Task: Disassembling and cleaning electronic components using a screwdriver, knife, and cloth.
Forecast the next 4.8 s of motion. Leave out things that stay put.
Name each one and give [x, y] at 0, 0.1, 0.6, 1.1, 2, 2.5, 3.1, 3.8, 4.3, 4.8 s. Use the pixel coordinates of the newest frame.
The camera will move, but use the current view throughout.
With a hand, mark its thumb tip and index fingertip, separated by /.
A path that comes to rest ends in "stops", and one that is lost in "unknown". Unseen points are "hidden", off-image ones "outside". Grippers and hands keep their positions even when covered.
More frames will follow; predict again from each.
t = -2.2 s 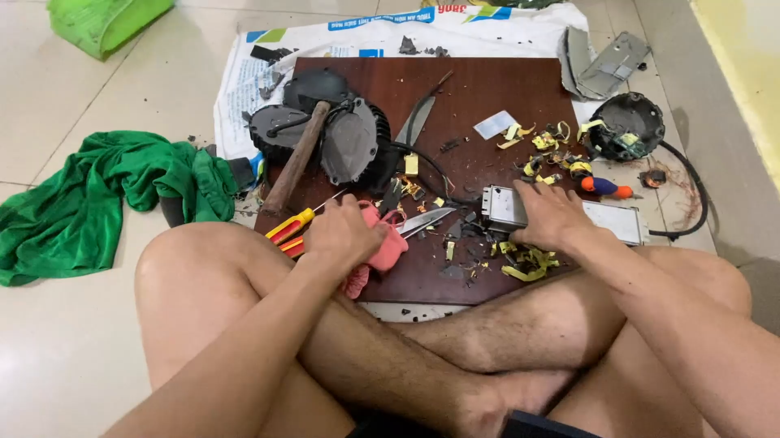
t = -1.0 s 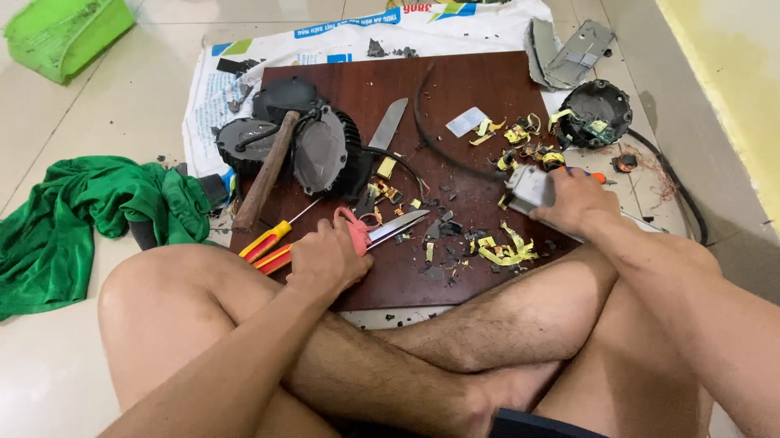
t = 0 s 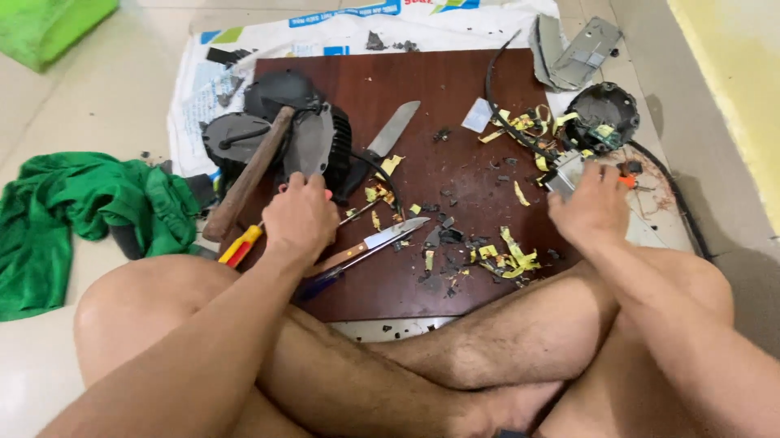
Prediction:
pink cloth: [305, 191] [313, 196] [321, 213] [327, 228] [364, 251] [333, 229] [295, 251] [276, 266] [385, 216] [515, 292]
silver power supply box with cable: [595, 204] [599, 203] [606, 202] stops
black finned lamp housing: [317, 146] [322, 142] [317, 123] [303, 116] [303, 116] [303, 116] [303, 116] [298, 126] [301, 115] [301, 115]
wooden-handled hammer: [250, 174] [250, 174] [248, 164] [246, 143] [246, 143] [246, 143] [246, 143] [235, 148] [236, 140] [236, 140]
round black housing with cable stub: [235, 140] [235, 140] [234, 139] [218, 137] [218, 137] [218, 137] [218, 137] [224, 150] [234, 142] [234, 142]
black-handled knife: [375, 151] [375, 151] [381, 146] [350, 139] [323, 175] [323, 175] [323, 175] [327, 176] [318, 169] [318, 169]
wooden-handled knife: [367, 245] [367, 245] [367, 245] [367, 245] [383, 241] [336, 196] [310, 204] [289, 188] [334, 209] [334, 209]
blue-handled screwdriver: [341, 270] [341, 270] [341, 270] [341, 270] hidden hidden hidden [302, 196] [315, 225] [315, 225]
yellow and red screwdriver: [244, 245] [245, 246] [255, 234] [258, 246] [264, 268] [289, 250] [312, 232] [214, 255] [219, 244] [219, 244]
yellow and red screwdriver: [230, 253] [233, 254] hidden hidden hidden hidden hidden [188, 260] [196, 249] [196, 249]
red and black pliers: hidden hidden hidden hidden [241, 233] [241, 233] [241, 233] [214, 227] [221, 226] [221, 226]
left hand: [321, 204]/[313, 197] [330, 203]/[324, 199] [328, 186]/[332, 146] [333, 192]/[322, 197] [359, 272]/[342, 247] [321, 239]/[310, 232] [302, 240]/[281, 236] [275, 195]/[242, 195] [383, 188]/[367, 191] [493, 329]/[519, 294]
right hand: [555, 198]/[588, 169] [543, 198]/[572, 169] [536, 201]/[551, 179] [532, 214]/[533, 209] [535, 214]/[533, 210] [531, 219]/[530, 216] [531, 223]/[529, 219] [537, 221]/[535, 217] [543, 215]/[540, 212] [622, 197]/[621, 192]

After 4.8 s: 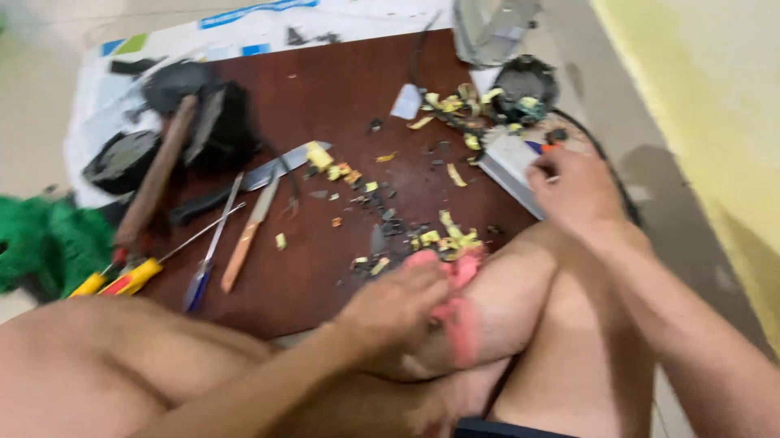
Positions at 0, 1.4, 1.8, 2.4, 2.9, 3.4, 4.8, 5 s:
pink cloth: [448, 286] [492, 198] [376, 124] [371, 251] [280, 251] [345, 206] [386, 156] [347, 133]
pile of yellow and black scraps: [420, 237] [364, 147] [347, 137] [336, 150] [336, 150] [325, 148] [347, 100] [345, 96]
left hand: [433, 326]/[451, 287] [489, 239]/[517, 216] [378, 155]/[377, 135] [350, 265]/[367, 257] [270, 262]/[245, 243] [338, 198]/[329, 191] [392, 190]/[389, 180] [338, 150]/[333, 146]
right hand: [538, 176]/[538, 171] [527, 171]/[543, 161] [523, 192]/[548, 171] [527, 192]/[552, 170] [528, 189]/[559, 166] [512, 207]/[544, 181] [523, 195]/[546, 157] [522, 200]/[543, 159]

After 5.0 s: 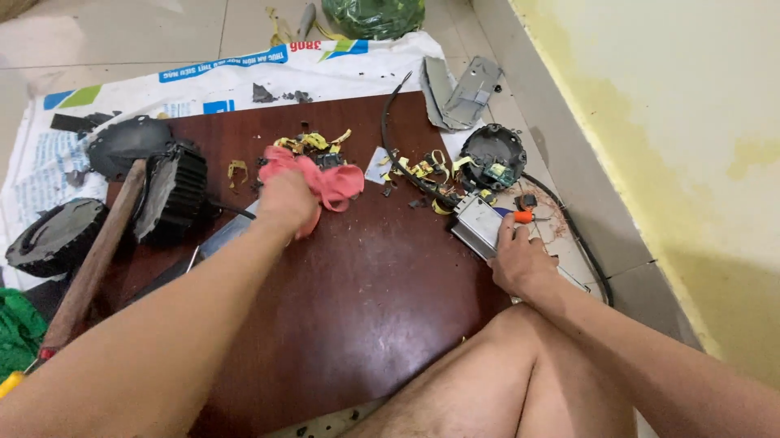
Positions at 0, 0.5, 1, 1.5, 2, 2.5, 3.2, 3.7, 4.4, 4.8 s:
pink cloth: [314, 183] [304, 359] [483, 392] [445, 271] [370, 179] [407, 244] [271, 137] [292, 209] [282, 103] [327, 161]
small pale rectangular sheet: [379, 165] [379, 165] [379, 165] [379, 165] [374, 140] [362, 139] stops
pile of yellow and black scraps: [314, 146] [310, 158] [310, 158] [310, 158] [307, 145] [289, 142] [289, 142] [289, 142] [318, 114] [285, 111]
left hand: [304, 201]/[298, 194] [302, 282]/[283, 281] [449, 360]/[428, 329] [446, 329]/[446, 283] [348, 207]/[353, 188] [394, 294]/[402, 276] [278, 162]/[268, 152] [276, 229]/[274, 228] [287, 131]/[270, 107] [335, 206]/[346, 179]
right hand: [493, 260]/[513, 219] [488, 261]/[508, 219] [491, 268]/[503, 241] [489, 258]/[511, 228] [494, 255]/[509, 219] [491, 257]/[511, 216] [486, 263]/[506, 219] [486, 264]/[509, 219] [482, 262]/[504, 215] [481, 263]/[504, 214]

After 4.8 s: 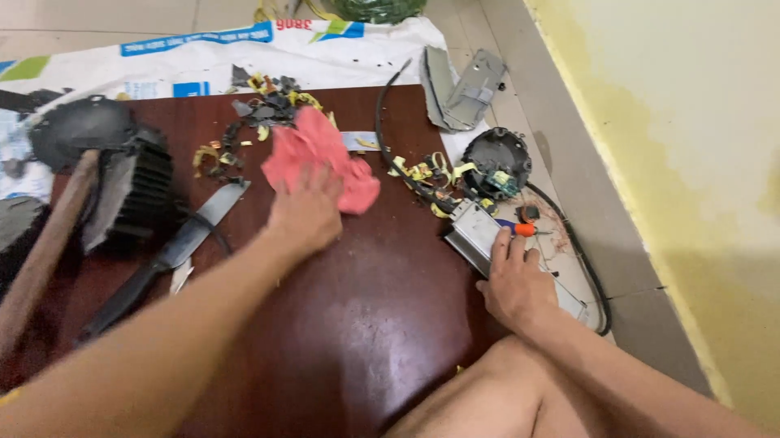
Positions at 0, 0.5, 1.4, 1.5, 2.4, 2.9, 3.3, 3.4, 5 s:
pink cloth: [317, 162] [259, 82] [269, 83] [245, 80] [298, 86] [315, 155] [303, 83] [302, 74] [295, 128]
small pale rectangular sheet: [360, 141] [360, 141] [360, 141] [360, 141] [358, 99] [348, 104] [356, 93] [361, 101] [361, 101]
pile of yellow and black scraps: [271, 102] [298, 89] [308, 95] [309, 96] [237, 71] [253, 78] stops
left hand: [324, 214]/[336, 182] [237, 100]/[244, 73] [229, 82]/[237, 74] [211, 65]/[200, 60] [294, 110]/[291, 94] [352, 187]/[333, 160] [296, 92]/[287, 86] [292, 68]/[288, 63] [280, 382]/[206, 348]
right hand: [482, 284]/[510, 232] [482, 287]/[508, 231] [484, 284]/[509, 236] [483, 289]/[508, 240] [489, 285]/[516, 229] [484, 289]/[511, 232] [492, 289]/[516, 233] [491, 289]/[515, 234] [289, 167]/[309, 170]

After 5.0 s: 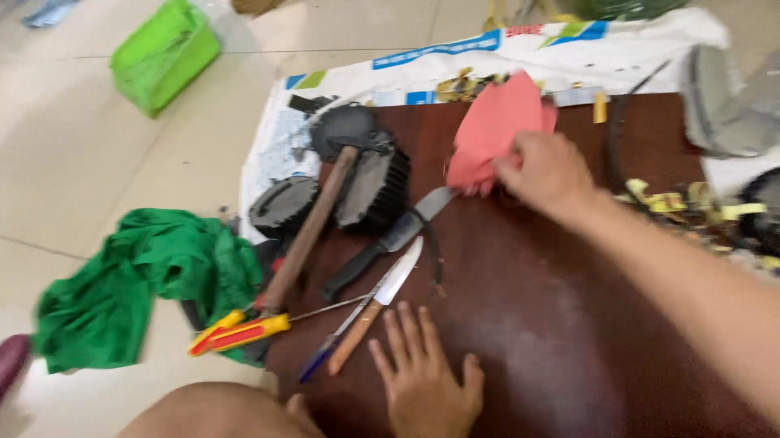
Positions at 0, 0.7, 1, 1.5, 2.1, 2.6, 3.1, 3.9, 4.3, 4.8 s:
pink cloth: [497, 128] [464, 116] [493, 67] [600, 329] [636, 368] [627, 370] stops
pile of yellow and black scraps: [467, 86] [503, 82] [485, 107] stops
left hand: [474, 362]/[421, 312] [475, 369]/[422, 314] [467, 356]/[415, 305] [448, 345]/[426, 318] outside outside outside outside outside outside
right hand: [505, 164]/[523, 168] [492, 154]/[470, 137] [520, 66]/[518, 81] [603, 379]/[615, 346] outside/[663, 409] outside outside outside outside outside

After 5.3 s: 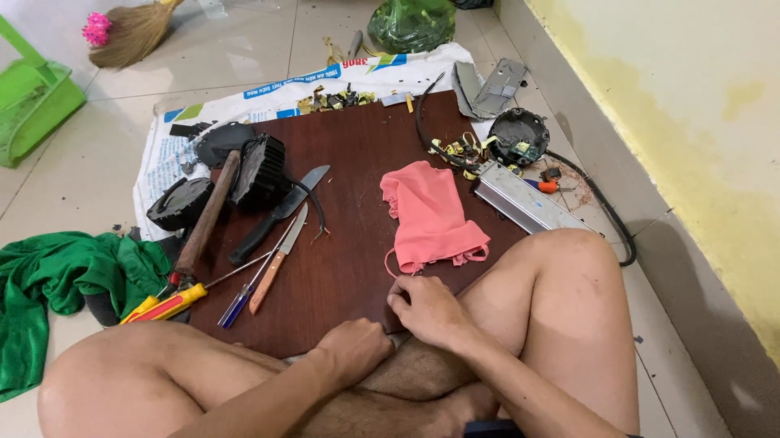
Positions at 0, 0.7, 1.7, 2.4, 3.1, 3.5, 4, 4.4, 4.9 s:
round black housing with cable stub: [180, 203] [180, 203] [180, 203] [180, 203] [180, 203] [180, 203] [180, 203] [175, 208] [125, 194]
wooden-handled knife: [280, 254] [280, 254] [280, 254] [280, 254] [279, 259] [287, 270] stops
left hand: [373, 347]/[367, 356] [375, 300]/[374, 288] [375, 344]/[373, 350] [374, 344]/[366, 354] [278, 295]/[263, 284] [249, 216]/[265, 232] [229, 200]/[227, 218] [170, 213]/[181, 221] [126, 212]/[152, 222]
right hand: [397, 300]/[397, 303] [385, 267]/[364, 286] [403, 263]/[399, 269] [392, 300]/[392, 300] [407, 276]/[419, 257] [410, 270]/[417, 256] [408, 269]/[415, 261] [412, 269]/[415, 260] [405, 265]/[408, 258]

